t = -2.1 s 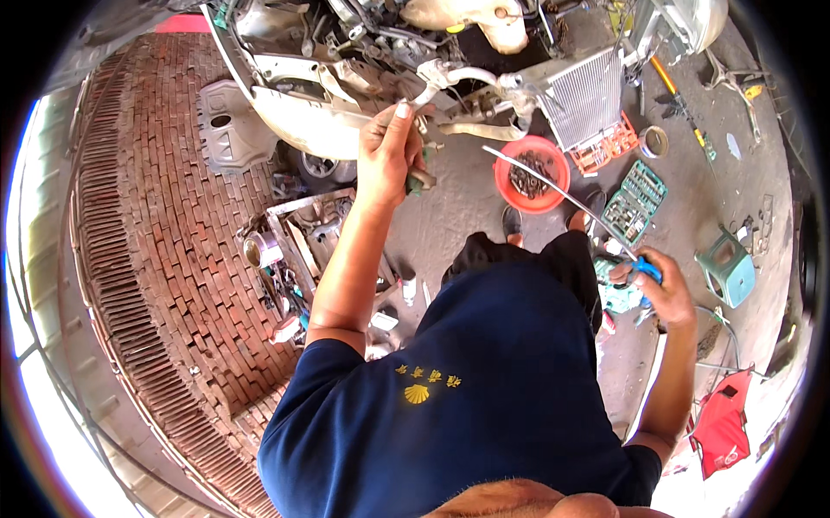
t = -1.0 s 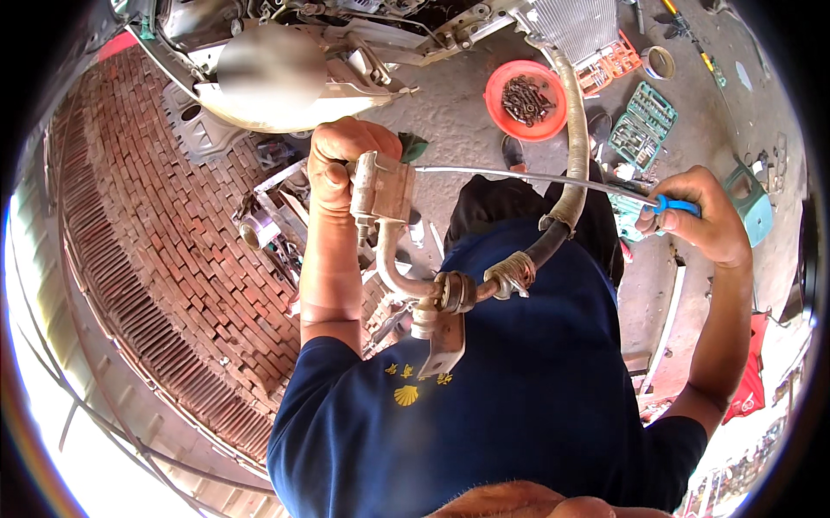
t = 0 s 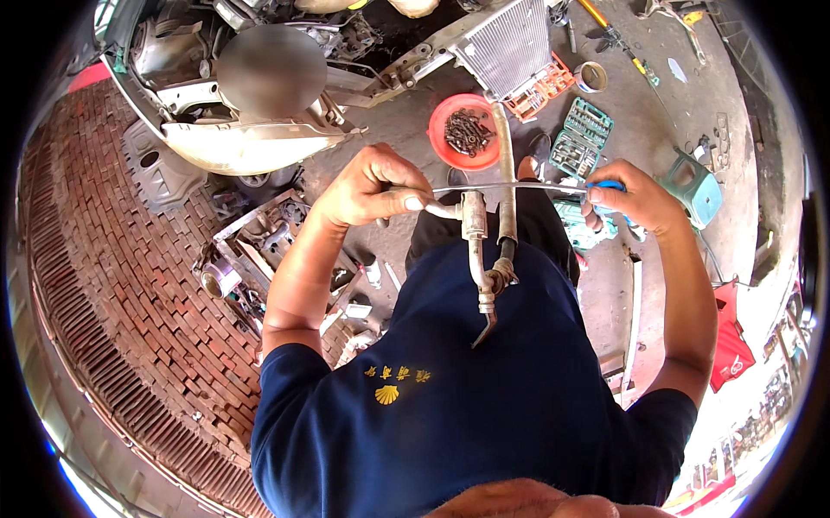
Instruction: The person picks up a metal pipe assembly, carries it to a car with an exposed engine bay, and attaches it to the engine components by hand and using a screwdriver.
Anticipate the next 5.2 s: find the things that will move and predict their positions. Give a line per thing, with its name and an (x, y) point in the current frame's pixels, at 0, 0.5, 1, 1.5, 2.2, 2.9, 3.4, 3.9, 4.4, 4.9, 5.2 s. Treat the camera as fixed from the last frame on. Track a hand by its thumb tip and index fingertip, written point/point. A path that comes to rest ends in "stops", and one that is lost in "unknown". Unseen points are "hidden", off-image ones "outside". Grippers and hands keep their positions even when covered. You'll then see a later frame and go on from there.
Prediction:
metal pipe and hose assembly: (501, 272) (498, 280) (463, 266) (453, 293) (452, 301) (461, 307) (474, 307) (472, 314) (470, 315) (475, 317) (483, 314)
blue air blow gun with long nozzle: (603, 186) (597, 181) (644, 175) (637, 178) (632, 178) (628, 167) (640, 172) (652, 179) (654, 176) (648, 171) (647, 165)
small green rag: (397, 173) (390, 170) (383, 167) (393, 178) (389, 184) (401, 181) (414, 176) (415, 181) (413, 185) (420, 183) (428, 177)
left hand: (424, 207)/(424, 203) (410, 218)/(410, 211) (366, 185)/(379, 184) (349, 192)/(360, 195) (341, 209)/(351, 206) (350, 220)/(374, 210) (359, 227)/(389, 214) (355, 235)/(385, 221) (353, 240)/(384, 225) (360, 242)/(391, 225) (367, 240)/(400, 223)
right hand: (590, 196)/(589, 188) (583, 185)/(588, 205) (638, 170)/(633, 183) (631, 166)/(630, 188) (626, 162)/(624, 177) (623, 144)/(618, 160) (635, 148)/(631, 165) (650, 154)/(644, 172) (652, 152)/(646, 169) (647, 147)/(641, 168) (647, 141)/(638, 166)

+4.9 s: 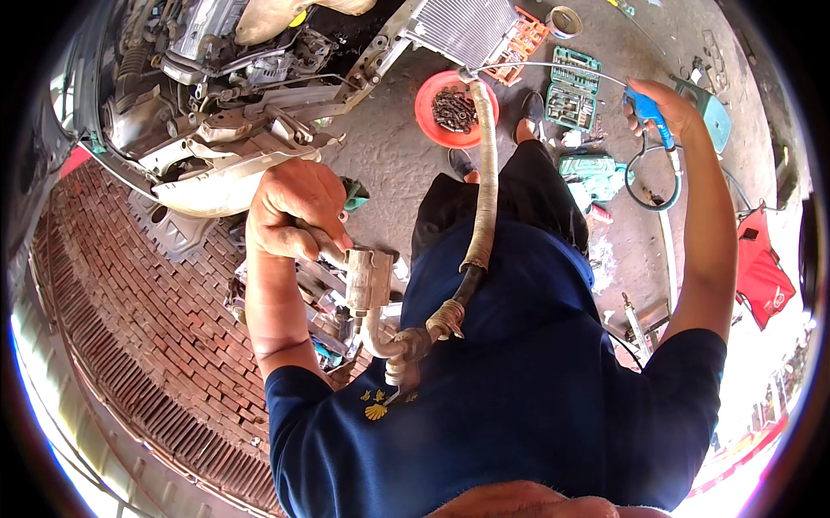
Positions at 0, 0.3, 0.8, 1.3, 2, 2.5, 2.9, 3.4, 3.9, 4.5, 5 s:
metal pipe and hose assembly: (445, 319) (451, 315) (460, 306) (459, 305) (454, 147) (366, 85) (262, 39) (353, 44) (274, 79) (273, 81) (273, 52)
blue air blow gun with long nozzle: (643, 105) (641, 99) (656, 108) (642, 104) (617, 120) (568, 31) stops
small green rag: (354, 193) (359, 185) (369, 174) (365, 185) (381, 175) (375, 160) (302, 113) (275, 81) (263, 72) (265, 75) (277, 95)
left hand: (303, 270)/(341, 241) (306, 268)/(347, 238) (311, 252)/(348, 224) (317, 251)/(349, 226) (333, 164)/(354, 169) (304, 169)/(330, 160) (237, 141)/(253, 124) (252, 96)/(272, 97) (230, 93)/(253, 86) (236, 89)/(259, 78) (258, 84)/(250, 87)
right hand: (631, 78)/(631, 103) (629, 71)/(628, 101) (646, 78)/(646, 110) (629, 76)/(633, 107) (629, 95)/(621, 105) (514, 104)/(512, 104) (360, 70)/(365, 76) (349, 50)/(347, 53) (345, 47)/(341, 51) stops

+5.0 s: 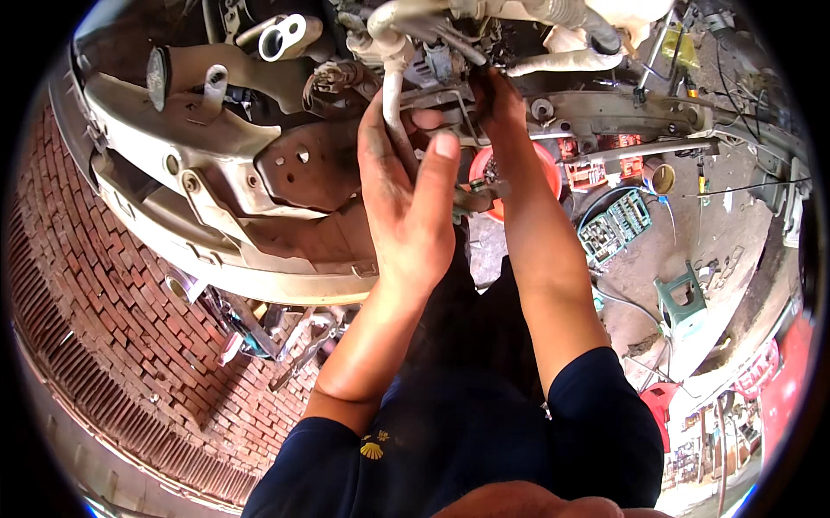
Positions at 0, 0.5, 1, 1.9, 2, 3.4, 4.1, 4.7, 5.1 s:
metal pipe and hose assembly: (434, 13) (523, 64) (456, 15) (446, 29) (448, 30) (527, 28) (530, 30) (477, 38) (521, 61)
small green rag: (463, 201) hidden hidden hidden hidden hidden hidden hidden outside
left hand: (442, 134)/(393, 89) (423, 166)/(340, 81) (454, 187)/(383, 99) (417, 48)/(508, 3) (423, 56)/(521, 9) (425, 34)/(543, 20) (446, 32)/(591, 4) (415, 57)/(536, 23) (449, 75)/(557, 57)
right hand: (492, 69)/(486, 62) (481, 65)/(476, 58) (483, 63)/(474, 64) (482, 65)/(472, 70) (481, 65)/(471, 70) (539, 126)/(553, 114) (494, 90)/(490, 82) (484, 81)/(481, 75) (483, 77)/(483, 76)

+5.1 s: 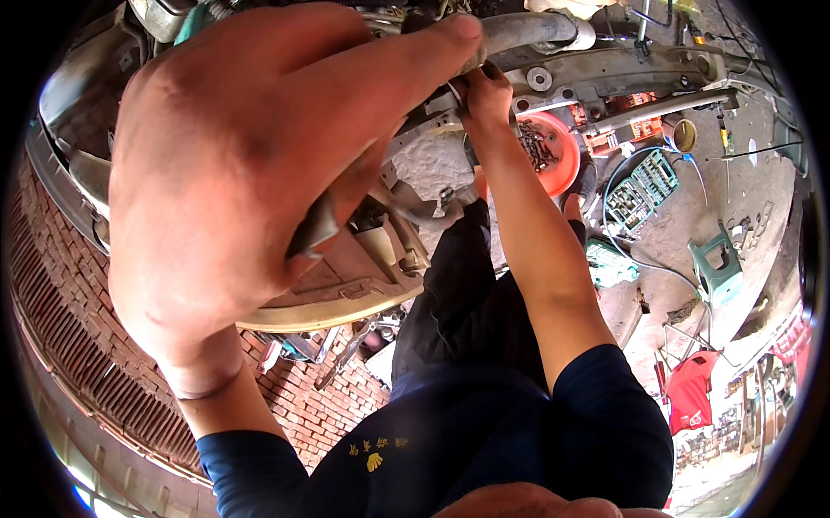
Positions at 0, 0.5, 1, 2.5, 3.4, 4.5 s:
metal pipe and hose assembly: (490, 36) (487, 51) (484, 55) (507, 51) (495, 54) (516, 51)
left hand: (352, 103)/(484, 35) (334, 143)/(469, 61) (337, 143)/(454, 53) (341, 133)/(456, 46) (345, 135)/(454, 54) (357, 132)/(443, 64)

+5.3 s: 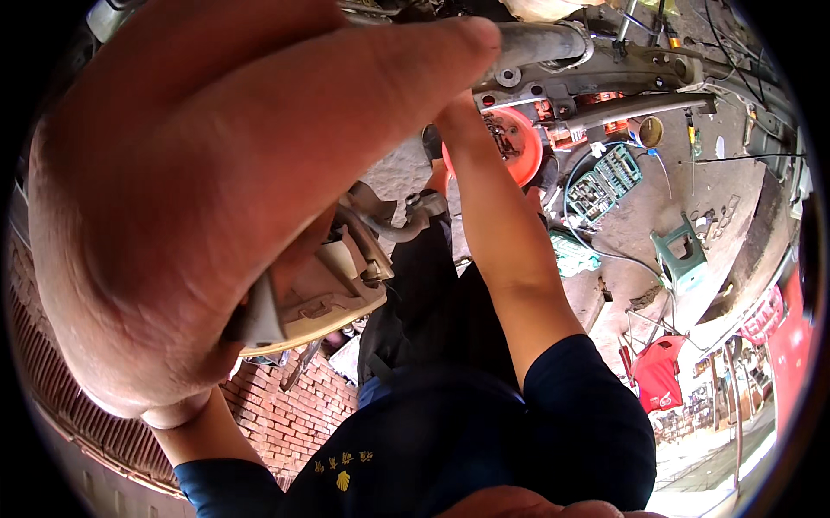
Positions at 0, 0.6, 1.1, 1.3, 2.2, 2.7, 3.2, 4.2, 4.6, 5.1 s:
metal pipe and hose assembly: (512, 45) (509, 86) (462, 28) (463, 36) (378, 29) (349, 31) (358, 20) (401, 37) (417, 43) (421, 44)
left hand: (310, 123)/(446, 27) (389, 131)/outside (457, 112)/outside (396, 109)/outside (330, 75)/outside (375, 78)/outside (351, 68)/outside (347, 90)/outside (361, 88)/outside (371, 83)/outside
right hand: (438, 37)/(420, 44) (423, 35)/(413, 38) (433, 44)/(417, 52) (437, 44)/(420, 52) (431, 41)/(415, 49) (433, 42)/(414, 47) (429, 43)/(416, 59) (424, 50)/(428, 50) (430, 46)/(427, 55) (418, 54)/(424, 55)

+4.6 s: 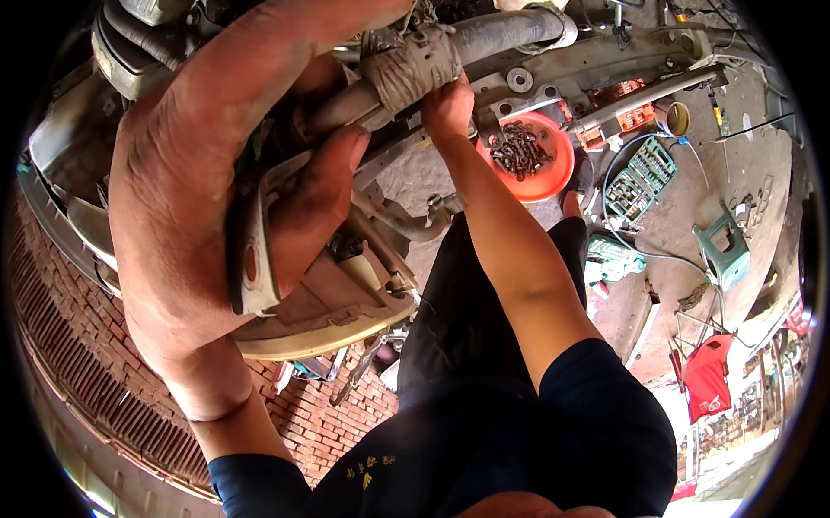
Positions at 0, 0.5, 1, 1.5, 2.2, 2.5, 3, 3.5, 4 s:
metal pipe and hose assembly: (411, 67) (419, 66) (417, 67) (415, 68) (411, 77) (422, 78) (416, 79) (440, 80) (420, 60)
left hand: (325, 136)/outside (330, 131)/outside (324, 136)/outside (312, 133)/outside (335, 137)/outside (332, 148)/outside (318, 158)/(403, 3) (331, 141)/outside (338, 147)/outside
right hand: (437, 64)/(437, 73) (428, 73)/(435, 73) (429, 71)/(436, 72) (433, 68)/(433, 71) (441, 64)/(425, 79) (446, 66)/(426, 66) (445, 68)/(429, 71) (440, 67)/(425, 79) (473, 53)/(458, 44)

